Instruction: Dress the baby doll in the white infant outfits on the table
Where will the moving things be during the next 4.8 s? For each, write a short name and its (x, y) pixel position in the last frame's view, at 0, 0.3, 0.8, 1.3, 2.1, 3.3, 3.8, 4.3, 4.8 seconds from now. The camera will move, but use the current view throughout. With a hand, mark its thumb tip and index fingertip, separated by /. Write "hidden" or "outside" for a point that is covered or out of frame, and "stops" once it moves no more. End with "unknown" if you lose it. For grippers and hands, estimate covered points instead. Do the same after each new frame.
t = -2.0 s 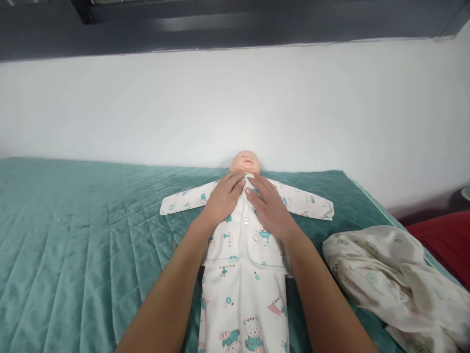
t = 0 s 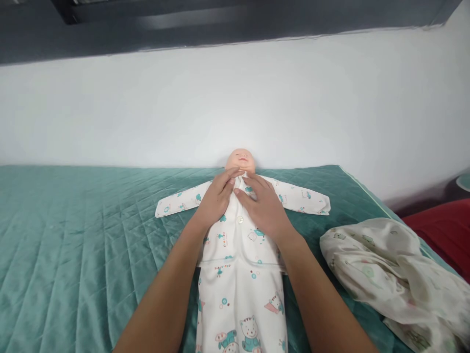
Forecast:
left hand: (234, 179)/(244, 170) (234, 179)/(245, 171) (230, 180)/(239, 175) (238, 186)/(244, 182) (240, 193)/(243, 185) (230, 212)/(236, 202) (233, 221)/(235, 205) (237, 222)/(240, 211) (236, 224)/(236, 216)
right hand: (237, 190)/(238, 180) (239, 186)/(249, 178) (238, 196)/(247, 183) (243, 190)/(249, 186) (243, 193)/(250, 183) (247, 208)/(249, 187) (245, 220)/(254, 191) (243, 225)/(244, 221) (241, 223)/(242, 224)

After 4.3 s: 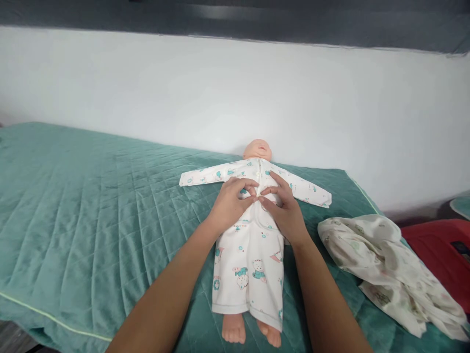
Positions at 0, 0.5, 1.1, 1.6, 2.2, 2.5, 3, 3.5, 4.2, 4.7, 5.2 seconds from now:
white baby shirt with teal print: (256, 194) (255, 193) (256, 193) (256, 194) (280, 179) (295, 198) (314, 204) (292, 223) (295, 218) (216, 207) (216, 206)
left hand: (257, 195)/(261, 187) (256, 196)/(257, 190) (254, 197)/(258, 188) (255, 193)/(255, 186) (234, 180)/(232, 179) (202, 180)/(205, 177) (226, 182)/(236, 172) (224, 175)/(226, 164) (220, 179)/(220, 166) (221, 173)/(224, 167) (216, 171)/(221, 165)
right hand: (261, 198)/(262, 196) (261, 196)/(261, 197) (263, 196)/(257, 196) (261, 197)/(262, 198) (277, 189)/(280, 195) (305, 193)/(308, 197) (285, 187)/(280, 172) (286, 183)/(283, 171) (289, 185)/(288, 172) (228, 173)/(224, 169) (224, 176)/(225, 172)

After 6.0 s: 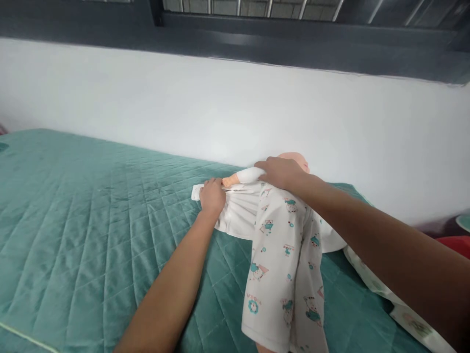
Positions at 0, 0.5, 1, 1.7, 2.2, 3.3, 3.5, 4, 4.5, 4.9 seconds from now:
baby doll: (288, 210) (276, 211) (270, 206) (280, 207) (270, 207) (263, 202) (259, 199) (257, 200) (258, 207) (269, 206)
white baby shirt with teal print: (239, 211) (232, 217) (228, 214) (306, 227) (307, 231) (305, 219) (303, 218) (305, 218) (323, 226) (323, 226)
left hand: (217, 188)/(223, 186) (231, 188)/(233, 177) (223, 187)/(225, 177) (302, 189)/(299, 190) (299, 204)/(298, 202) (293, 194)/(292, 194) (286, 188)/(287, 188) (285, 187)/(285, 184) (293, 201)/(294, 197) (264, 181)/(261, 175)
right hand: (261, 176)/(257, 172) (244, 183)/(243, 180) (304, 193)/(303, 185) (312, 195)/(308, 190) (311, 194)/(309, 193) (322, 196)/(317, 194) (324, 196)/(319, 194) (322, 194)/(323, 193) (340, 198)/(342, 184) (295, 188)/(289, 182)

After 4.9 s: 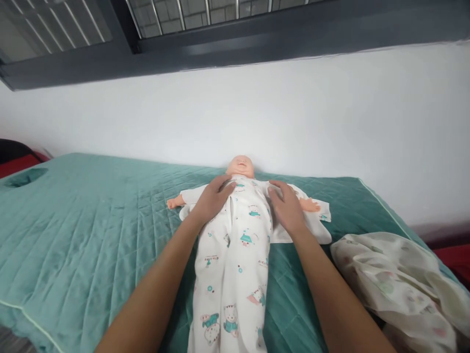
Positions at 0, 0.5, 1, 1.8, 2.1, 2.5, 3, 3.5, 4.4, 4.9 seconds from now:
white baby pants with teal print: (234, 257) (227, 267) (224, 292) (224, 300) (224, 294) (227, 276) (227, 293) (223, 305) (220, 286) (222, 298)
left hand: (233, 182)/(234, 176) (234, 191)/(231, 189) (234, 204)/(233, 206) (217, 213)/(221, 211) (217, 207)/(220, 203) (223, 195)/(228, 193) (213, 237)/(208, 246) (213, 238)/(211, 237) (214, 226)/(215, 227) (212, 268)/(207, 277)
right hand: (270, 188)/(268, 182) (239, 205)/(245, 185) (235, 217)/(241, 200) (237, 250)/(245, 260) (243, 232)/(255, 248) (244, 227)/(252, 227) (253, 230)/(257, 231) (238, 273)/(262, 295) (240, 256)/(251, 256) (249, 254)/(255, 254)

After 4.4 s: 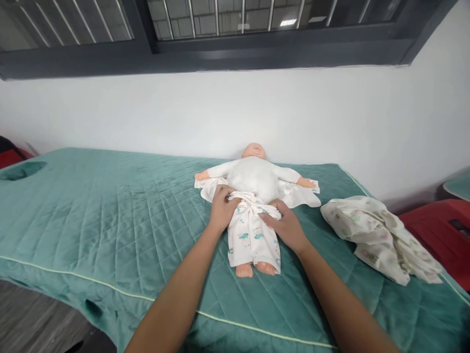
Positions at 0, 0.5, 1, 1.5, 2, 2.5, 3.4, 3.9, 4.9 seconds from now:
white baby pants with teal print: (252, 231) (255, 235) (250, 235) (251, 245) (263, 288) outside outside hidden (212, 243)
left hand: (237, 197)/(238, 197) (243, 222)/(240, 228) (234, 221)/(236, 215) (250, 282)/(240, 234) (239, 309)/(254, 272) outside/(256, 313) unknown
right hand: (262, 213)/(269, 214) (268, 212)/(272, 212) (261, 266)/(264, 243) (257, 275)/(266, 245) (287, 305)/(295, 297) (361, 279)/(347, 296) unknown

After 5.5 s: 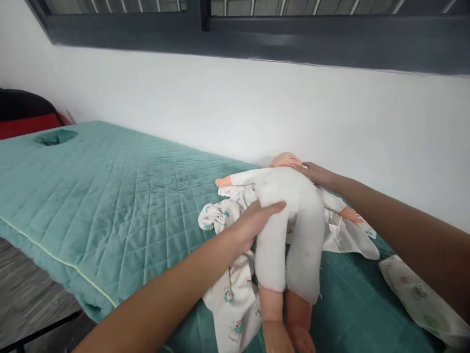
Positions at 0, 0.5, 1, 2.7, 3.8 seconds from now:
baby doll: (289, 199) (199, 177) (165, 165) (171, 182) (171, 182)
white baby shirt with teal print: (342, 234) (342, 234) (342, 234) (331, 274) outside
white baby pants with teal print: (232, 275) (232, 275) (232, 275) hidden outside
left hand: (288, 198)/(293, 206) (183, 176)/(196, 184) (155, 170)/(160, 178) unknown

